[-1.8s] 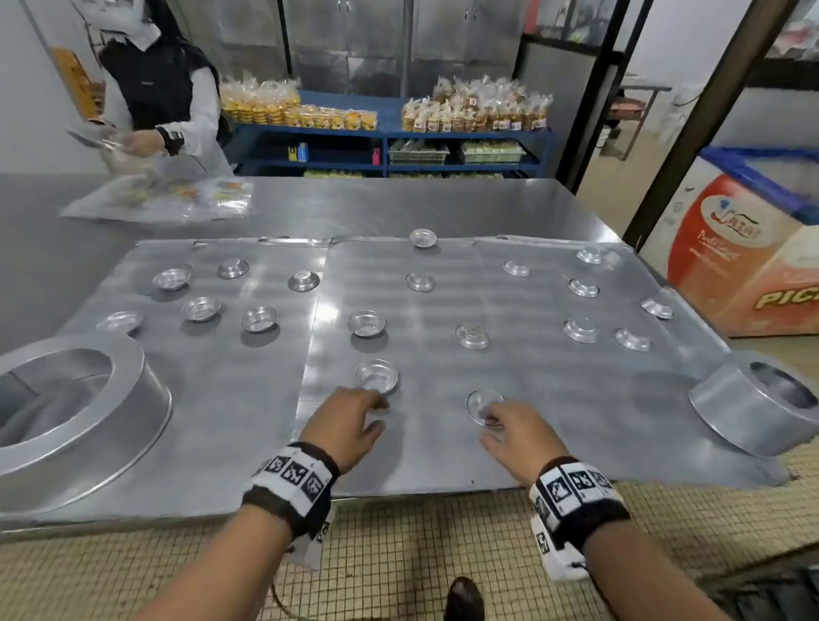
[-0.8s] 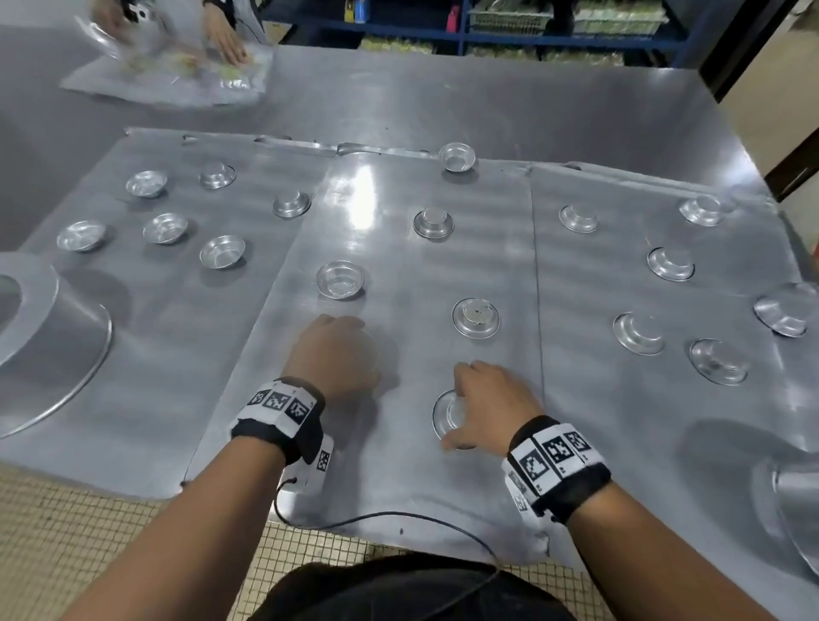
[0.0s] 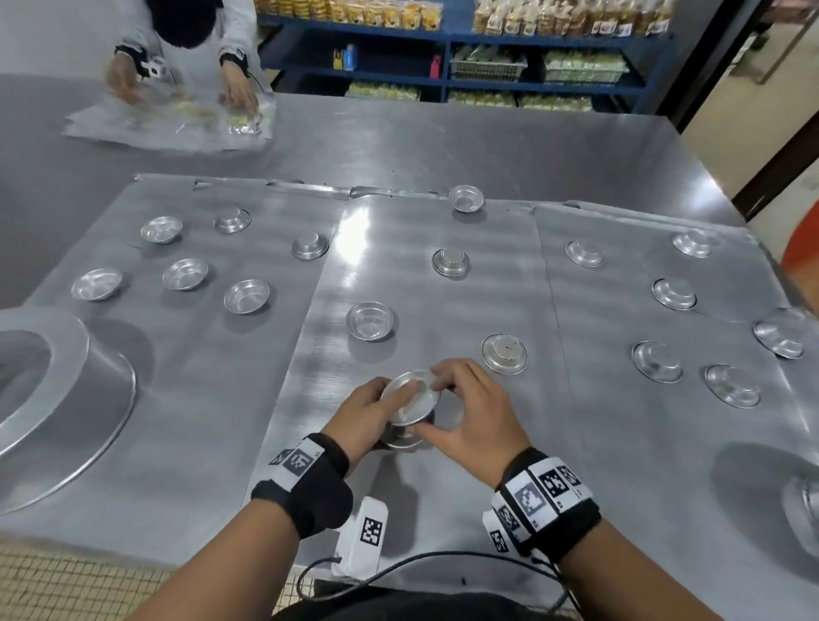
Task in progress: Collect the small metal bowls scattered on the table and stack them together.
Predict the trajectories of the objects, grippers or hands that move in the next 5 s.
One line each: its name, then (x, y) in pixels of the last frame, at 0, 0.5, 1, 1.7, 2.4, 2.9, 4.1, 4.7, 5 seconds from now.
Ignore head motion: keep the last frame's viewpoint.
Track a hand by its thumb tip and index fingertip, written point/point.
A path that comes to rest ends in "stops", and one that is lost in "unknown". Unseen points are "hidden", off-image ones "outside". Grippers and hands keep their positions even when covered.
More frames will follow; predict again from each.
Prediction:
small metal bowl: (411, 397) (383, 413) (376, 410) (361, 411) hidden hidden hidden hidden hidden
small metal bowl: (504, 353) (504, 353) (499, 350) (430, 349) (339, 404) (320, 413) (302, 403) hidden hidden
small metal bowl: (370, 320) (370, 320) (370, 320) (370, 320) (370, 320) (370, 320) (330, 347) (340, 393) (369, 402)
left hand: (416, 385)/(412, 396) (378, 413)/(385, 395) (368, 409)/(378, 391) (356, 411)/(369, 393) (343, 395)/(345, 387) (312, 402)/(314, 398) (288, 361)/(303, 379) (341, 398)/(345, 379) (365, 405)/(375, 383)
right hand: (411, 430)/(436, 392) (391, 450)/(400, 401) (489, 363)/(504, 332) (411, 372)/(431, 322) (325, 439)/(345, 382) (337, 437)/(335, 383) (313, 387)/(328, 321) (311, 439)/(335, 363) (345, 451)/(370, 371)

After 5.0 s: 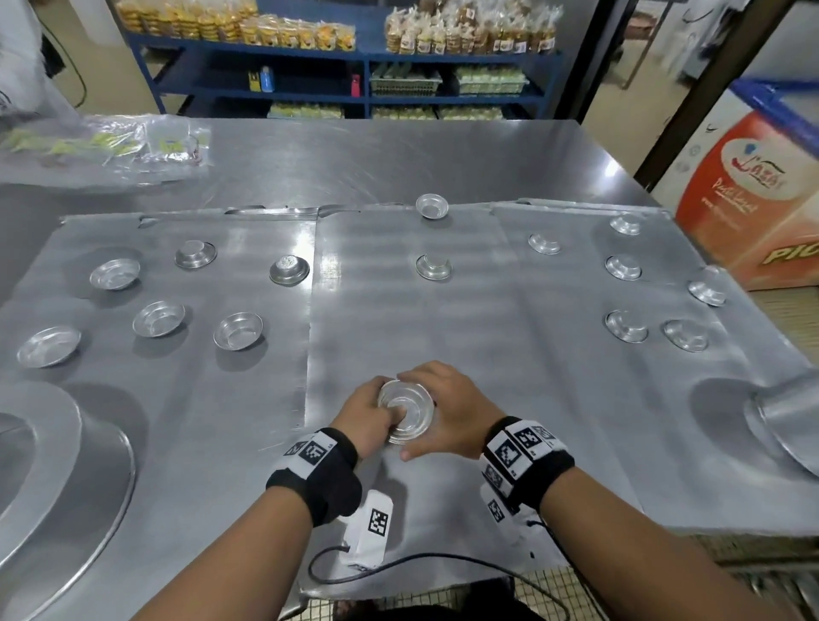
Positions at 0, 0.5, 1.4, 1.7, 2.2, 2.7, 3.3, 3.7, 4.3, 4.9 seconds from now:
small metal bowl: (406, 410) (513, 386) (600, 364) (593, 366) (593, 386) hidden hidden hidden hidden hidden
small metal bowl: (626, 325) (626, 325) (627, 321) (631, 314) (598, 354) (585, 365) (604, 362) (600, 365) (611, 363) (601, 375)
small metal bowl: (685, 334) (685, 334) (685, 334) (685, 334) (685, 334) (685, 334) (676, 332) (670, 331) (654, 321) (606, 348)
left hand: (403, 414)/(405, 391) (512, 390)/(514, 370) (604, 369)/(595, 353) (602, 357)/(588, 354) (606, 350)/(584, 351) (597, 359)/(581, 352) (608, 362)/(602, 351) (604, 363)/(597, 352) (615, 326)/(609, 347) (602, 349)/(600, 343)
right hand: (399, 461)/(399, 380) (558, 374)/(554, 345) (626, 337)/(635, 309) (623, 334)/(638, 294) (613, 376)/(619, 337) (623, 389)/(599, 341) (665, 337)/(675, 319) (668, 339)/(691, 324) (649, 337)/(671, 302) (639, 371)/(645, 339)

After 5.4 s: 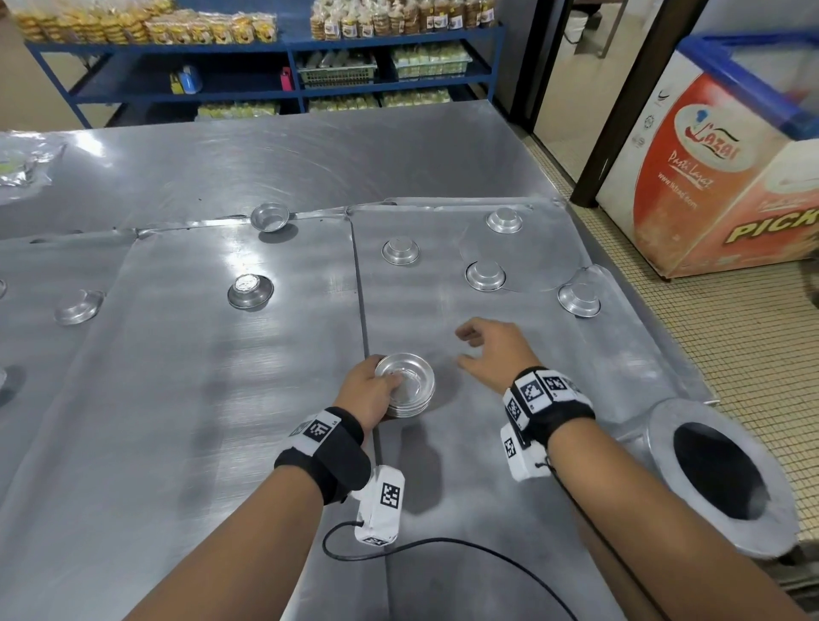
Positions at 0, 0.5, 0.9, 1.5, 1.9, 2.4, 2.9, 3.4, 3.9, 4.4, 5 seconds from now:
small metal bowl: (404, 383) (425, 343) (431, 335) (381, 376) (319, 433) (245, 516) hidden hidden hidden hidden hidden
small metal bowl: (578, 300) (572, 294) (568, 290) (519, 303) (375, 365) (248, 470) (233, 504) (337, 407) (377, 337) (363, 342) (292, 387)
small metal bowl: (485, 275) (485, 275) (485, 275) (485, 275) (485, 275) (485, 275) (485, 275) (485, 275) (481, 272) (473, 274) (350, 331)
left hand: (399, 379)/(403, 371) (415, 352)/(419, 345) (419, 349)/(423, 342) (383, 378)/(390, 369) (343, 371)/(358, 389) (307, 436)/(313, 426) (291, 460)/(299, 445) (344, 400)/(352, 389) (376, 346)/(379, 342) (365, 351)/(367, 347) (310, 343)/(326, 367)
right hand: (457, 358)/(455, 336) (553, 312)/(570, 292) (563, 297)/(579, 286) (507, 318)/(531, 288) (373, 372)/(418, 327) (281, 493)/(317, 441) (289, 527)/(305, 453) (414, 367)/(418, 346) (480, 287)/(493, 271) (468, 289)/(486, 265) (334, 358)/(362, 300)

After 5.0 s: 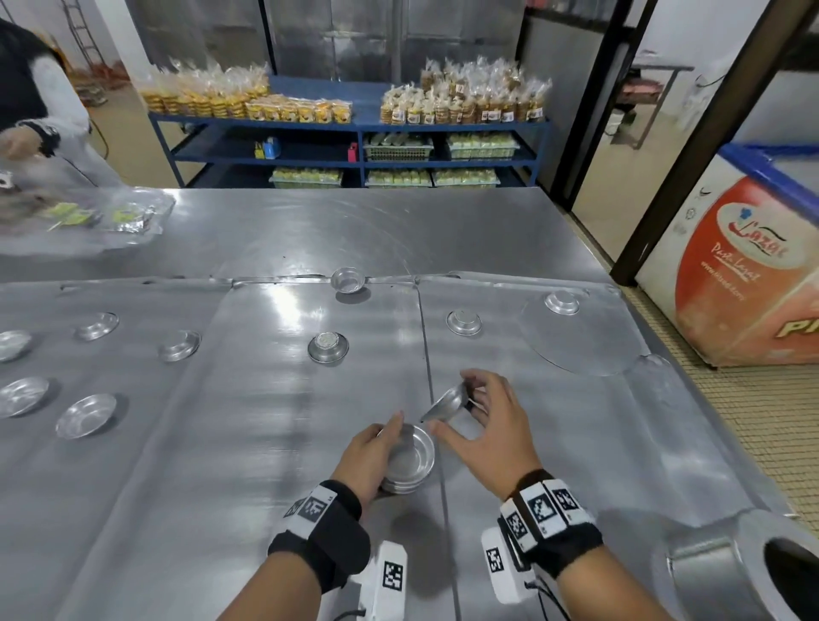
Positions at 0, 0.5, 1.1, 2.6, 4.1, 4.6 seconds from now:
small metal bowl: (407, 456) (391, 489) hidden hidden hidden hidden
small metal bowl: (445, 405) (395, 452) (394, 443) (370, 447) hidden hidden
small metal bowl: (465, 323) (465, 323) (465, 323) (442, 352) (307, 479) (308, 497)
left hand: (407, 411)/(411, 433) (404, 455)/(399, 445) (392, 440)/(391, 430) (375, 444)/(370, 438) (307, 476)/(309, 466) (301, 494)/(306, 484)
right hand: (430, 428)/(459, 377) (394, 492)/(412, 431) (443, 441)/(437, 412) (435, 370)/(445, 330) (302, 524)/(311, 446) (317, 496)/(315, 478)

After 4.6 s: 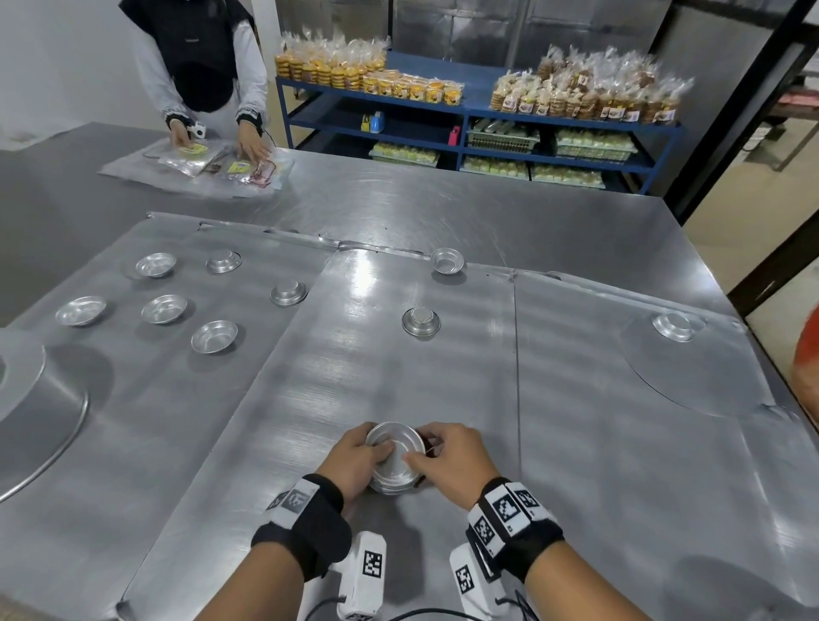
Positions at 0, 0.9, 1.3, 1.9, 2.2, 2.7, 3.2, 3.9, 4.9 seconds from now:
small metal bowl: (394, 455) (380, 488) stops
small metal bowl: (421, 321) (421, 321) (421, 321) hidden hidden hidden hidden (466, 361) (347, 479)
small metal bowl: (673, 327) (673, 327) (673, 327) (673, 327) (673, 327) (668, 323) (659, 329) (576, 322) (345, 457)
left hand: (390, 450)/(395, 442) (360, 483)/(377, 465) (383, 446)/(384, 437) (446, 333)/(445, 320) (442, 323)/(425, 318) (435, 320)/(435, 318) (451, 327)/(440, 327) (453, 363)/(471, 353) (349, 451)/(365, 435)
right hand: (408, 456)/(407, 439) (398, 494)/(395, 481) (398, 477)/(409, 459) (578, 367)/(585, 356) (634, 351)/(647, 342) (649, 325)/(677, 317) (650, 336)/(678, 317) (552, 335)/(584, 307) (338, 502)/(376, 464)

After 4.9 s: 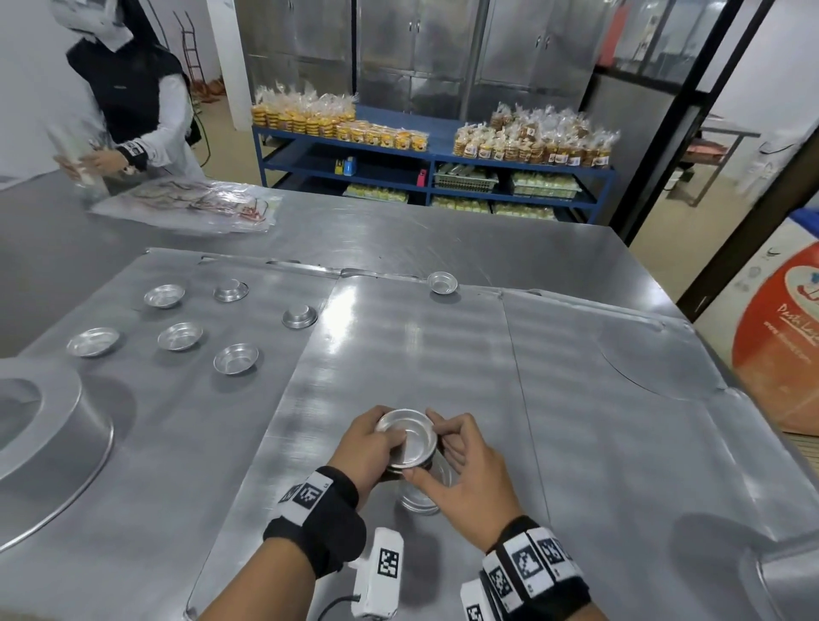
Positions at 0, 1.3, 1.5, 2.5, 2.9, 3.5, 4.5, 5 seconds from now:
small metal bowl: (406, 438) (402, 354) (399, 350) (322, 382) (223, 412) hidden hidden hidden
small metal bowl: (442, 283) (442, 283) (441, 283) (380, 309) (270, 369) (160, 432) (157, 433) (148, 438)
small metal bowl: (235, 359) (235, 359) (235, 359) (235, 359) (235, 359) (235, 359) (234, 358) (197, 368)
left hand: (400, 439)/(412, 424) (392, 358)/(401, 348) (389, 354)/(398, 344) (314, 386)/(330, 370) (233, 376)/(244, 392) (165, 438)/(178, 422) (151, 437)/(158, 419) (144, 443)/(151, 422)
right hand: (406, 476)/(435, 440) (443, 305)/(456, 296) (428, 295)/(451, 284) (364, 326)/(386, 292) (241, 399)/(278, 346) (106, 472)/(153, 420) (211, 372)/(242, 345) (171, 390)/(203, 342)

